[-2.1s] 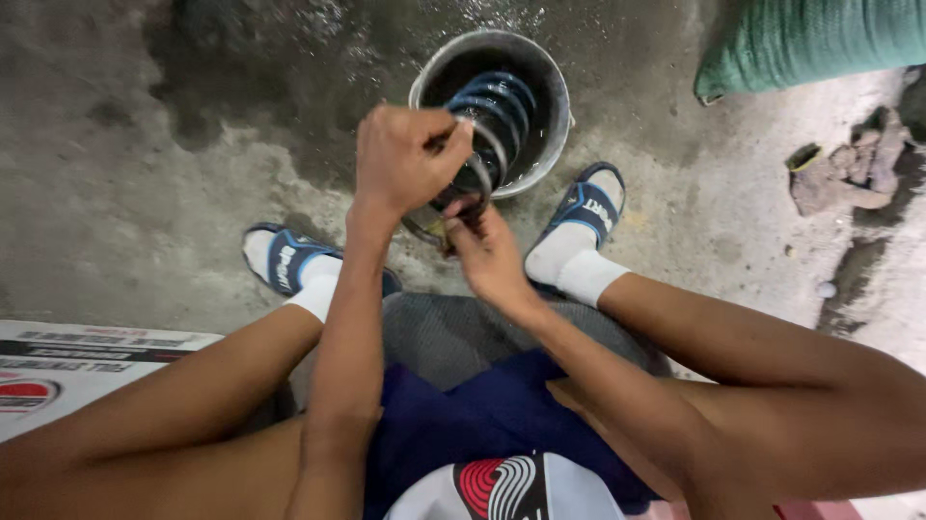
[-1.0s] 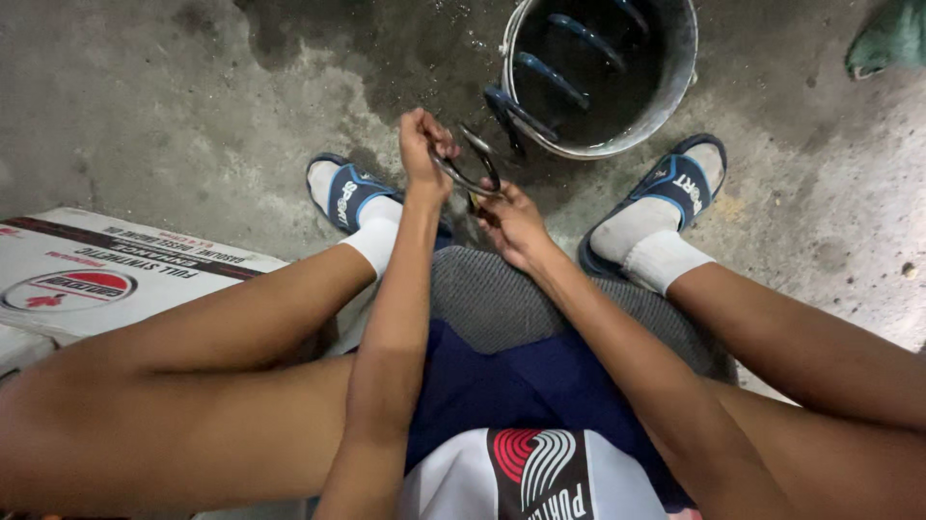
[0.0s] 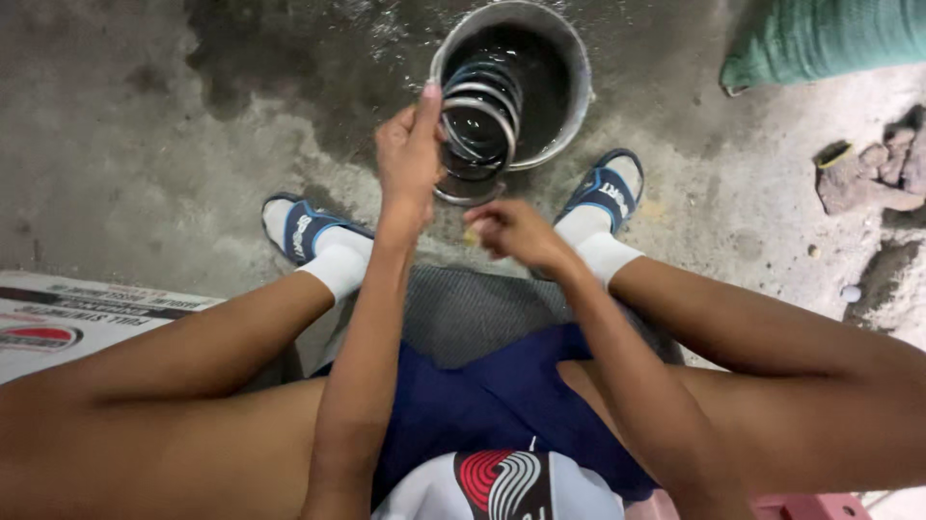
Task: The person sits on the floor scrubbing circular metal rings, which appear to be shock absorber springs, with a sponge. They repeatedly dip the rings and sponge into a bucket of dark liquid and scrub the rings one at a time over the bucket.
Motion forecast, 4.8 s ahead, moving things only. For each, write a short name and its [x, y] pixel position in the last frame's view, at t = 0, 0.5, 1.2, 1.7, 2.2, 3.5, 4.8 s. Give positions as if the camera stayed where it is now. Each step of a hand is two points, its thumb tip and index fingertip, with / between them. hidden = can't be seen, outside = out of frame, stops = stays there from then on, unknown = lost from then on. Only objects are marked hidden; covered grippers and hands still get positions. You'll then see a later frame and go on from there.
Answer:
dark blue metal coil spring: [477, 127] [495, 117] [485, 114] [486, 120] [490, 120] [504, 117] [501, 101]
small yellow sponge: [472, 234] [553, 172] [523, 174] [464, 214] [452, 227] [460, 241] hidden
left hand: [427, 82]/[436, 135] [464, 95]/[441, 130] [400, 105]/[393, 141] [406, 117]/[407, 148] [450, 111]/[437, 136] [487, 114]/[469, 130] [444, 162]/[427, 181]
right hand: [477, 227]/[466, 220] [562, 159]/[558, 150] [531, 163]/[534, 154] [474, 211]/[480, 190] [450, 224]/[457, 201] [466, 233]/[467, 219] [467, 241]/[461, 226]

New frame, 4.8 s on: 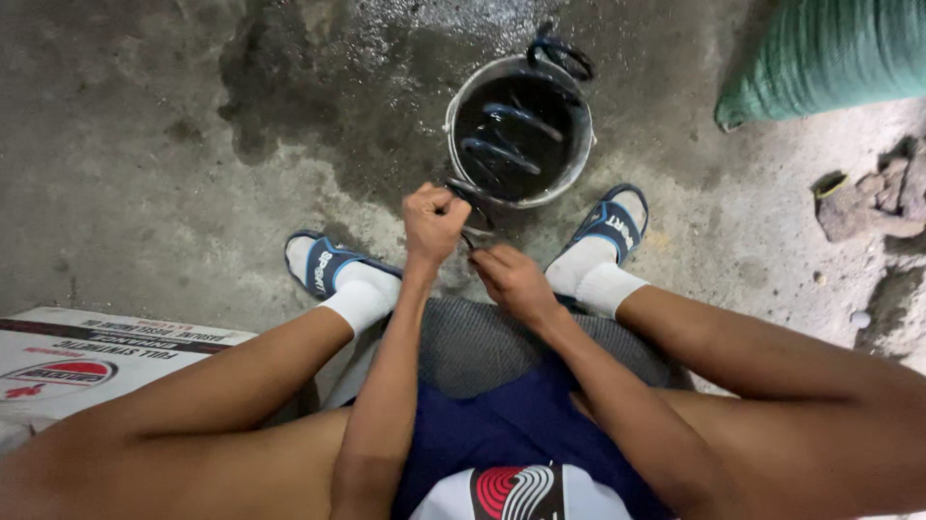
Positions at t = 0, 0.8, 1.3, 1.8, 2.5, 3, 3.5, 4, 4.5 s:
dark blue metal coil spring: [509, 143] [518, 133] [517, 127] [522, 150] [513, 123] [505, 135] [501, 117] [518, 141] [523, 144]
small yellow sponge: hidden hidden hidden hidden [574, 118] [492, 203] [492, 219] [491, 233] [491, 246]
left hand: [457, 200]/[440, 217] [462, 183]/[454, 202] [496, 160]/[472, 141] [489, 162]/[477, 159] [439, 162]/[469, 186] [452, 169]/[465, 169] [431, 165]/[448, 155] [443, 180]/[460, 174] [436, 169]/[454, 200]
right hand: [479, 273]/[474, 259] [492, 257]/[491, 246] outside outside [575, 104]/[576, 82] [490, 185]/[478, 186] [468, 194]/[470, 204] [471, 226]/[477, 203] [489, 243]/[492, 235]

